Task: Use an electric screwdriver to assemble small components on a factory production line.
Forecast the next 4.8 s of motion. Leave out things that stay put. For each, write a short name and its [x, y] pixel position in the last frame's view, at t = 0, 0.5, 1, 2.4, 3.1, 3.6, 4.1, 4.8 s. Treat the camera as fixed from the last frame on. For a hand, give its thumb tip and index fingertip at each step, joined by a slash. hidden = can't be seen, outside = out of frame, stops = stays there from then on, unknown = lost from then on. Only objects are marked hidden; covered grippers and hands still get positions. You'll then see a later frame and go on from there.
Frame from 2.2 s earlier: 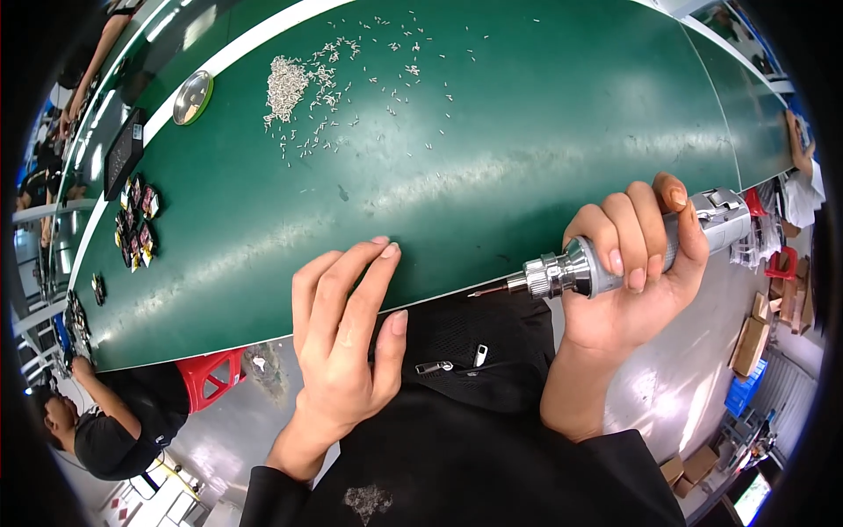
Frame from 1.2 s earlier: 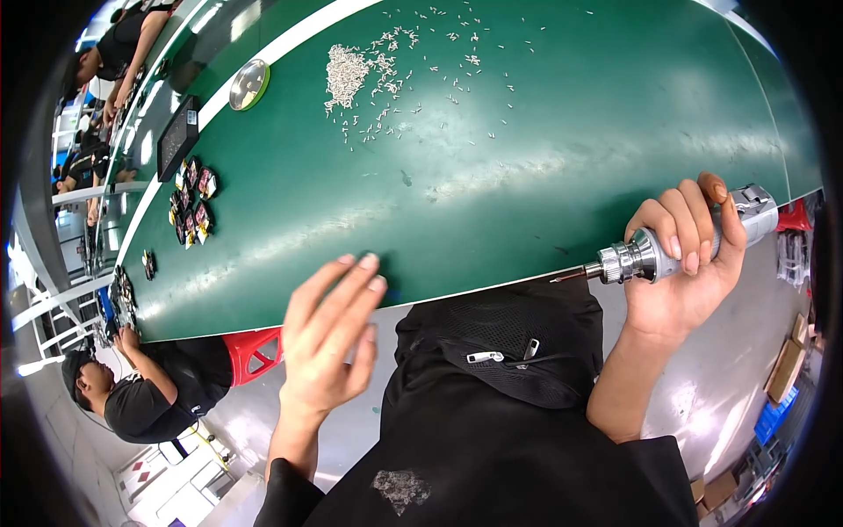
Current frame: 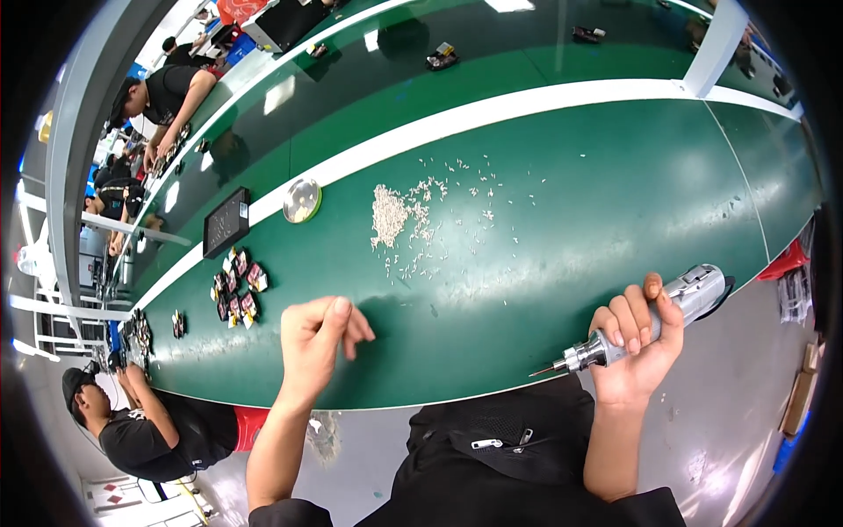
silver electric screwdriver: [641, 323] [641, 316] [648, 310] [562, 384] [617, 375] [579, 333] [570, 327] [540, 341]
small black and red component: [441, 57] [430, 50] [421, 66] [501, 355] [498, 359] stops
tiny silver screw: [532, 374] [526, 358] [534, 359] hidden hidden [490, 351] hidden hidden
left hand: [349, 302]/[359, 325] [425, 73]/[414, 51] [421, 82]/[422, 55] [483, 371]/[491, 347] [483, 386]/[496, 355] [485, 378]/[490, 357] [483, 380]/[492, 355] [477, 390]/[488, 360]
right hand: [666, 289]/[658, 291] [644, 309]/[636, 309] [639, 315]/[632, 315] [528, 390]/[518, 391] [629, 379]/[626, 368] [611, 318]/[598, 314] [596, 310]/[589, 306] [515, 366]/[526, 347]

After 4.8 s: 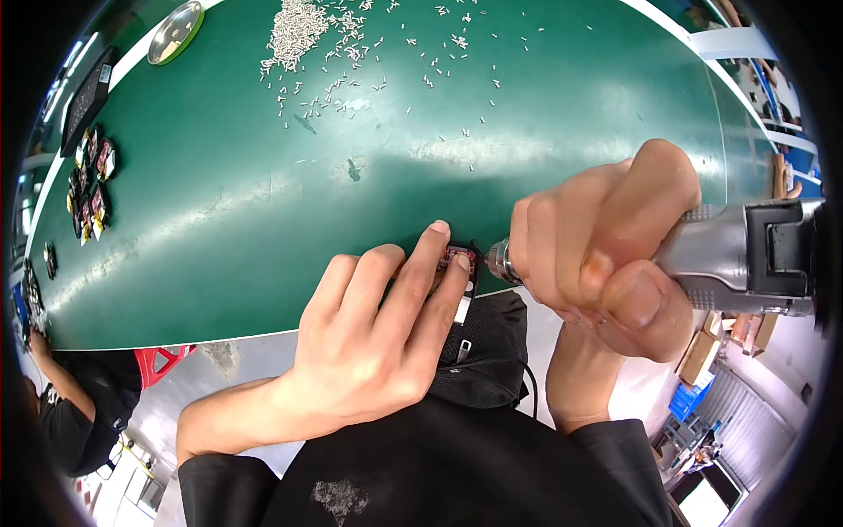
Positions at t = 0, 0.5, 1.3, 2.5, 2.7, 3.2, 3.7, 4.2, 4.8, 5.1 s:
silver electric screwdriver: [645, 260] [706, 254] [640, 225] [655, 243] [672, 284] [666, 311] [665, 284] [644, 223] stops
small black and red component: [460, 267] [446, 263] [51, 285] stops
tiny silver screw: hidden hidden hidden [372, 233] [444, 313] [471, 346] [509, 319] [496, 268] [509, 272] [516, 275]
left hand: [417, 306]/[437, 262] [408, 302]/[439, 256] [200, 155]/[191, 120] [355, 240]/[360, 227] [427, 317]/[430, 308] [460, 343]/[471, 349] [477, 321]/[484, 302] outside outside outside
right hand: [597, 304]/[592, 261] [663, 339]/[657, 297] [655, 215]/[642, 219] [680, 219]/[671, 220] [721, 254]/[717, 255] [734, 284]/[724, 285] [717, 265]/[705, 259] [651, 204]/[640, 206] [636, 214]/[629, 212] [638, 214]/[629, 212]

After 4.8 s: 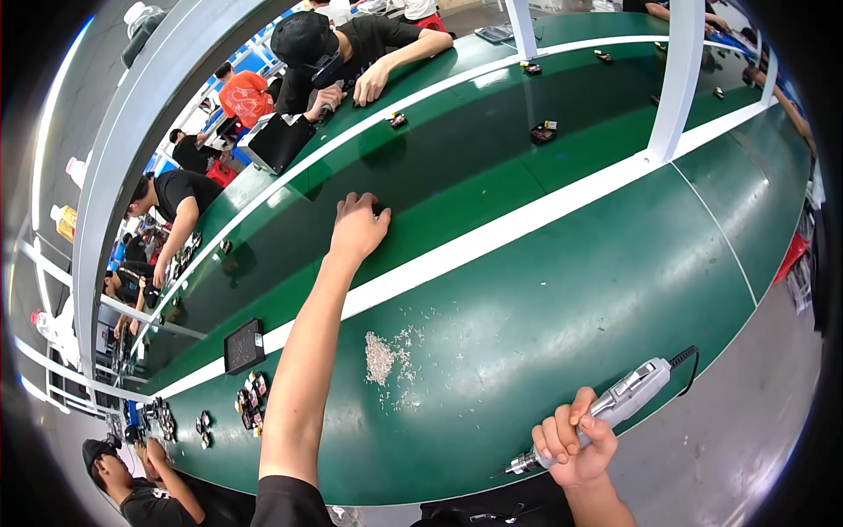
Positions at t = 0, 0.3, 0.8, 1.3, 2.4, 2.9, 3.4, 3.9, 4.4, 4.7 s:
silver electric screwdriver: [595, 415] [596, 418] [595, 422] [586, 424] [539, 479] [534, 456] [509, 458] [489, 484] [559, 449] [556, 433]
small black and red component: [375, 208] [359, 217] [349, 225] [451, 449] [481, 468] [485, 469] [490, 469] [484, 466] [246, 438] [212, 421]
tiny silver screw: [490, 474] [491, 475] [491, 478] [485, 476] hidden [468, 466] hidden hidden hidden hidden
left hand: [382, 213]/[371, 202] [365, 227]/[362, 204] [351, 230]/[350, 214] [438, 463]/[456, 437] [465, 482]/[475, 459] [462, 488]/[474, 464] [466, 487]/[477, 466] [466, 491]/[473, 468] [271, 467]/[238, 451] [345, 416]/[339, 399]
right hand: [585, 417]/[578, 418] [587, 416]/[578, 418] [590, 417]/[581, 423] [593, 412]/[583, 417] [512, 487]/[509, 483] [561, 439]/[537, 445] [518, 457]/[518, 456] [465, 518]/[480, 497] [559, 483]/[557, 477] [553, 433]/[547, 437]

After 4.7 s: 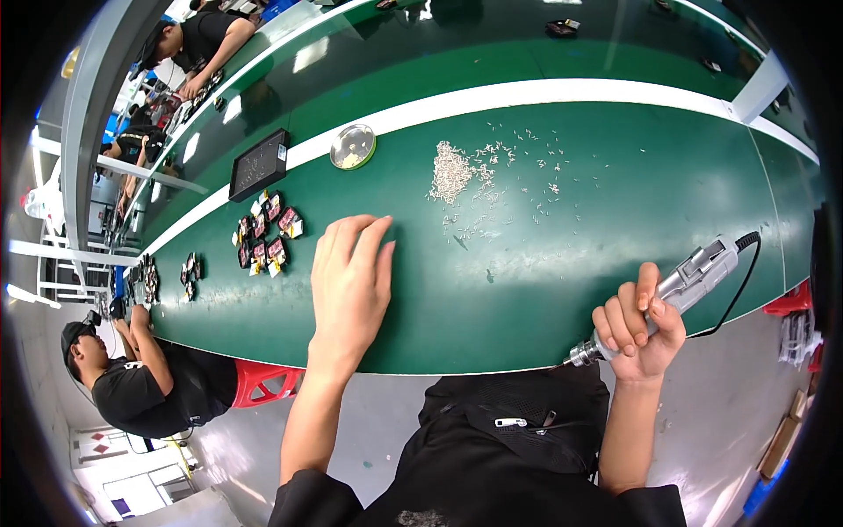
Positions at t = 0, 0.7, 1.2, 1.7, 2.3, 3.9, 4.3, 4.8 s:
silver electric screwdriver: [659, 303] [668, 307] [670, 312] [698, 366] [688, 363] [679, 320] [667, 311] [669, 306]
small black and red component: [562, 28] [562, 28] [562, 28] [562, 28] [562, 28] [562, 28] [562, 28] [471, 22]
tiny silver screw: hidden hidden hidden [535, 366] [554, 381] [562, 344] stops
left hand: [384, 247]/[385, 220] [411, 191]/[409, 186] [378, 202]/[373, 208] [533, 358]/[535, 360] [545, 372]/[548, 385] [448, 251]/[456, 263] [419, 81]/[411, 66] [451, 48]/[445, 32]
right hand: [656, 301]/[646, 307] [656, 309]/[648, 314] [657, 310]/[650, 316] [746, 353]/[732, 349] [745, 343]/[731, 342] [703, 304]/[695, 305] [671, 297]/[664, 301] [658, 302]/[653, 303]

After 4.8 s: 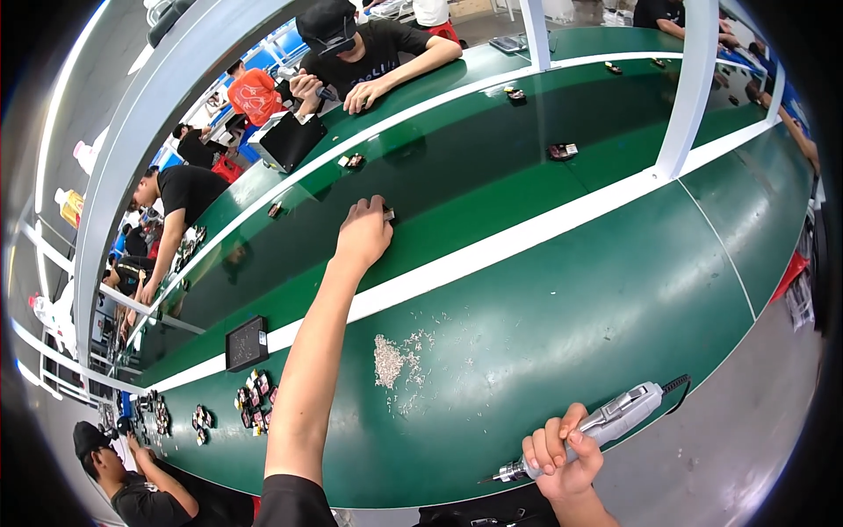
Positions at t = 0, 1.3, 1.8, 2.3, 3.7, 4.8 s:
silver electric screwdriver: [586, 431] [542, 492] [537, 492] [561, 478] [519, 478] [566, 442]
small black and red component: [386, 215] [456, 472] [484, 476] [485, 477] [470, 487] [206, 446]
tiny silver screw: [479, 482] outside [467, 515] [484, 493] hidden hidden
left hand: [385, 223]/[377, 207] [447, 474]/[457, 457] [469, 486]/[478, 466] [464, 492]/[478, 468] [471, 496]/[482, 474] [374, 390]/[369, 380]
right hand: [574, 432]/[570, 433] [532, 492]/[527, 493] [509, 490]/[504, 492] [576, 469]/[562, 464] [509, 525]/[510, 505] [572, 432]/[563, 440]

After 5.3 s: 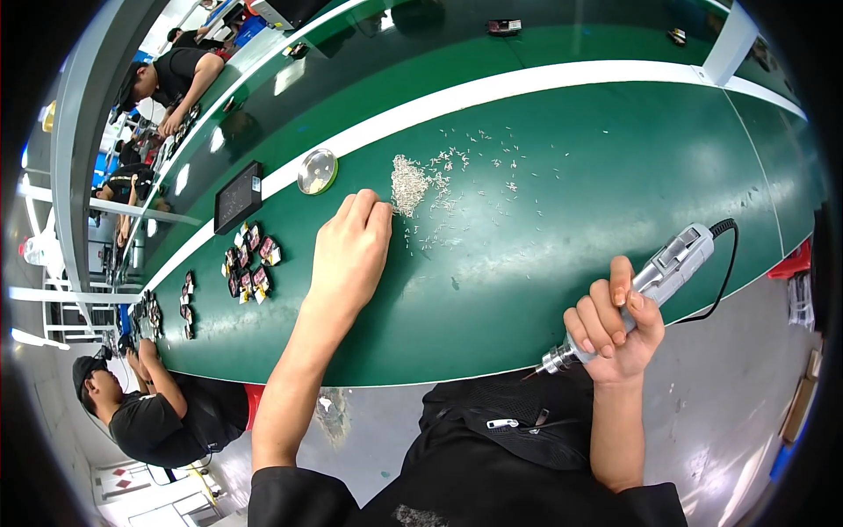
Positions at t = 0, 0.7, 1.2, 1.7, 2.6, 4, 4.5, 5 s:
silver electric screwdriver: [635, 298] [637, 301] [639, 299] [641, 299] [644, 340] [651, 326] [639, 289] [645, 289]
small black and red component: [503, 26] [503, 26] [503, 26] [503, 26] [503, 26] [503, 26] [503, 26] [393, 58]
tiny silver screw: hidden hidden hidden hidden [498, 375] [535, 356] [516, 333] [526, 345]
left hand: [386, 218]/[386, 211] [387, 211]/[388, 204] [390, 208]/[394, 197] [385, 196]/[382, 195] [487, 366]/[497, 376] [526, 355]/[530, 344] [415, 143]/[407, 168] [393, 71]/[376, 54]
right hand: [636, 292]/[625, 300] [636, 291]/[625, 301] [638, 292]/[625, 300] [638, 291]/[625, 301] [693, 304]/[675, 308] [703, 294]/[687, 295] [643, 272]/[635, 277] [636, 287]/[628, 289]

